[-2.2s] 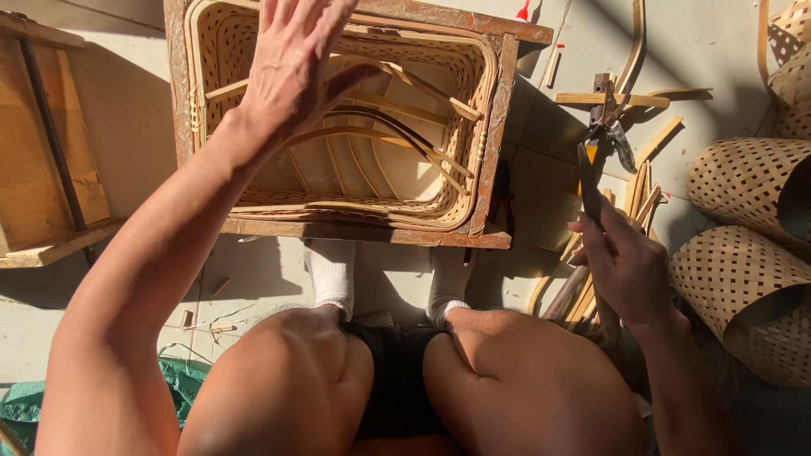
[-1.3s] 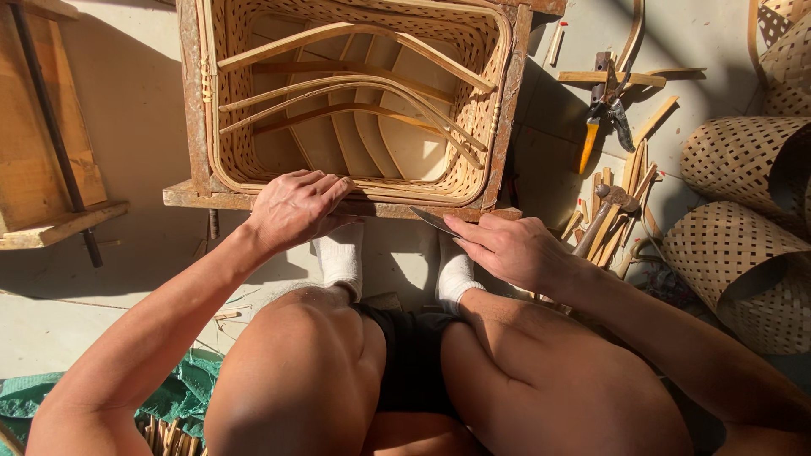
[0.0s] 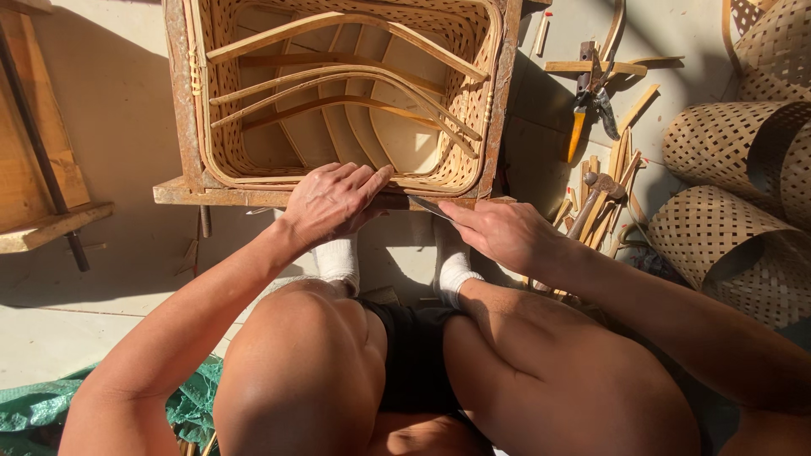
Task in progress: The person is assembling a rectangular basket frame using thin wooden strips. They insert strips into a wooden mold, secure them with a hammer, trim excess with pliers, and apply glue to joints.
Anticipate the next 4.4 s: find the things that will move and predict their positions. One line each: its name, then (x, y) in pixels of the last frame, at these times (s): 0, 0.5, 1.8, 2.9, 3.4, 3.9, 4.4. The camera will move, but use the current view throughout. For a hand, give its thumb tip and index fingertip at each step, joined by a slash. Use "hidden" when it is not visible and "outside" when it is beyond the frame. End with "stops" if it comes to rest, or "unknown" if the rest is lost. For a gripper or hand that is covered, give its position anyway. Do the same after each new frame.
wooden mold with woven basket: (345, 91) (361, 101) (328, 91) (353, 87) (333, 82) (343, 100) (339, 95)
dark-bladed knife: (438, 212) (436, 210) (542, 224) (547, 232) stops
yellow-handled pruning shears: (589, 108) (589, 108) (589, 108) (630, 154) (607, 134) stops
curved bamboo strip: (596, 67) (596, 67) (596, 67) (596, 67) (581, 85) (619, 127) (615, 130)
curved bamboo strip: (616, 28) (616, 28) (616, 28) (616, 28) (631, 50) (649, 78) (649, 69)
left hand: (382, 211)/(386, 167) (384, 213)/(388, 175) (406, 217)/(414, 184) (388, 216)/(419, 162) (402, 214)/(415, 177) (386, 204)/(403, 171) (406, 214)/(389, 190)
right hand: (464, 235)/(444, 201) (462, 228)/(439, 201) (528, 240)/(552, 216) (608, 137)/(628, 132) (601, 51)/(609, 56) (619, 135)/(601, 134) (622, 100)/(614, 111)

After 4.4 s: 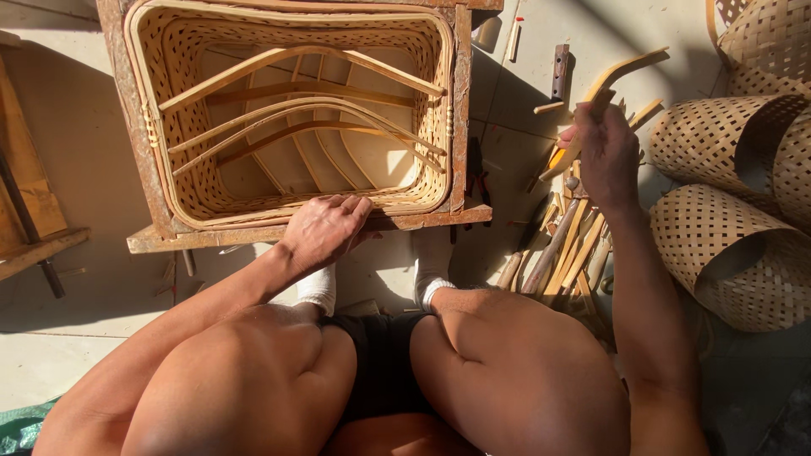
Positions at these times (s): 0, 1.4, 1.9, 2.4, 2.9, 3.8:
wooden mold with woven basket: (298, 117) (283, 106) (289, 103) (291, 111) (308, 100) (309, 124)
curved bamboo strip: (578, 139) (422, 93) (421, 95) (433, 95) stops
curved bamboo strip: (615, 72) (615, 57) (615, 57) (628, 67) (618, 63) (398, 96)
left hand: (374, 231)/(357, 208) (373, 34)/outside (357, 34)/outside (325, 40)/(263, 11) (360, 33)/outside (346, 235)/(346, 209)
right hand: (587, 106)/(582, 116) (402, 43)/(405, 20) (390, 45)/(393, 24) (606, 61)/(629, 69) (585, 86)/(597, 79) (393, 55)/(397, 21)

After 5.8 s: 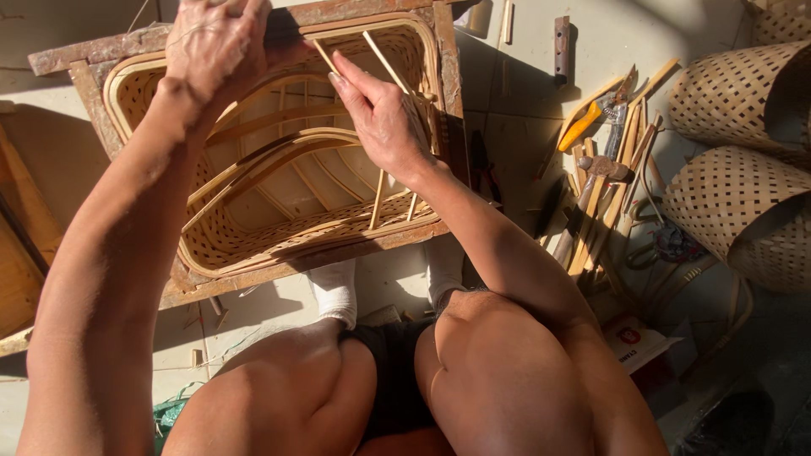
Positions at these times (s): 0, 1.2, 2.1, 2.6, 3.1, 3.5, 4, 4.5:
wooden mold with woven basket: (285, 146) (336, 144) (317, 143) (301, 141) (311, 141) (319, 141) (326, 125) (330, 131)
curved bamboo strip: (374, 127) (386, 113) stops
curved bamboo strip: hidden (640, 175) (510, 159) (348, 123) (346, 134) (351, 133) (359, 135) (359, 135)
left hand: (302, 47)/outside (315, 263)/(307, 232) (349, 264)/(338, 238) (339, 260)/(328, 231) unknown
right hand: (339, 83)/(335, 54) (621, 207)/(620, 216) (544, 93)/(549, 50) (310, 75)/(300, 33) (302, 91)/(297, 54) (307, 87)/(300, 56) (575, 160)/(583, 147) (633, 193)/(628, 201)

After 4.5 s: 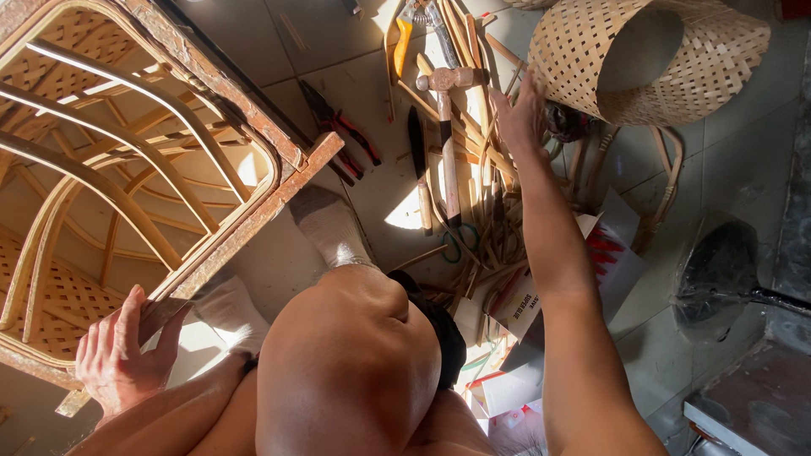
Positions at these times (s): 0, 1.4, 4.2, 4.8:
wooden mold with woven basket: (114, 184) (91, 216) (84, 203) (134, 189)
curved bamboo strip: hidden (496, 156) (74, 216) (74, 216)
left hand: (178, 315)/(138, 300) (198, 306)/(155, 287) (17, 267)/outside (228, 319)/(197, 295)
right hand: (492, 95)/(495, 105) (487, 200)/(494, 196) (191, 177)/(151, 146) (515, 173)/(517, 178)

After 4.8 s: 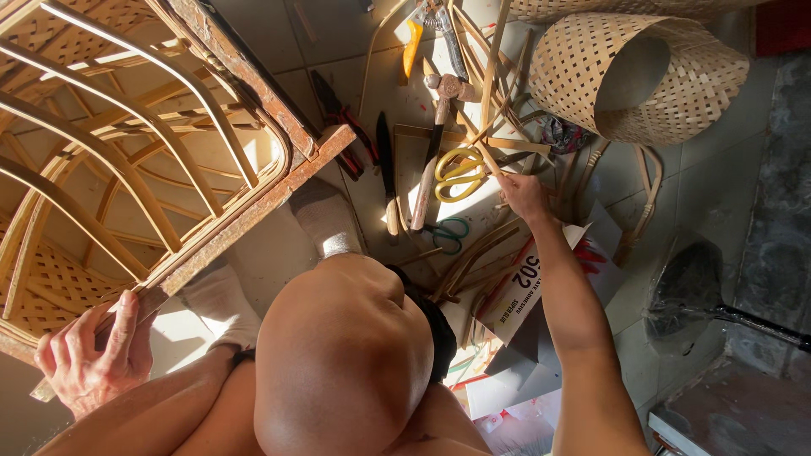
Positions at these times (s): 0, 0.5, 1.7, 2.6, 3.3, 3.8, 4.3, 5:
wooden mold with woven basket: (120, 158) (130, 151) (110, 151) (42, 182) (70, 166) (50, 172) (88, 157) (47, 179)
curved bamboo strip: hidden hidden (489, 52) (391, 39) outside (46, 205) (87, 212) (54, 207)
left hand: (206, 305)/(176, 277) (198, 300)/(174, 273) (150, 313)/(133, 293) (130, 333)/(88, 308) (145, 321)/(97, 297) (98, 322)/(50, 311) outside outside
right hand: (499, 178)/(501, 184) (513, 118)/(522, 111) (491, 67)/(500, 60) (379, 38)/(384, 42) outside outside outside (27, 207)/outside

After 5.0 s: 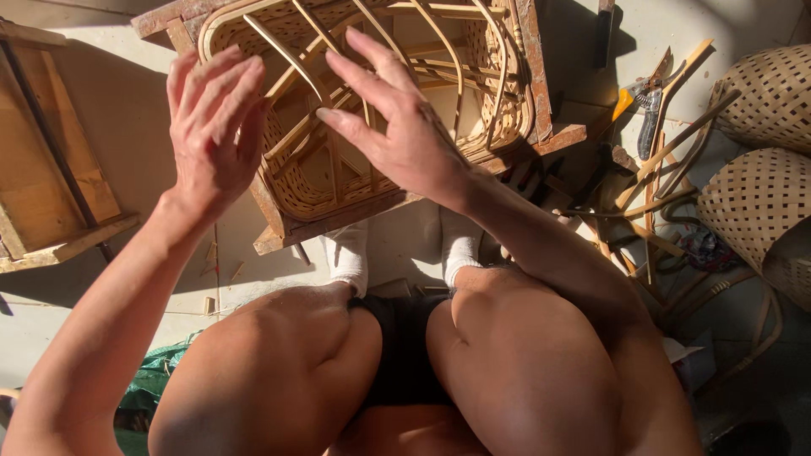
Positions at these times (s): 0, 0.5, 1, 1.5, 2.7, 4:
wooden mold with woven basket: (374, 101) (379, 101) (376, 100) (366, 117) (348, 113) (358, 121)
wooden-handled hammer: (600, 215) (600, 215) (600, 215) (593, 234) (471, 221) (513, 223)
left hand: (267, 114)/(268, 76) (338, 234)/(371, 210) (337, 232)/(367, 211) (337, 244)/(368, 212) (324, 249)/(355, 214) (282, 237)/(244, 192)
right hand: (348, 115)/(352, 57) (542, 227)/(560, 223) (581, 229)/(597, 226) (561, 240)/(569, 236) (482, 241)/(474, 219) (523, 235)/(519, 217)

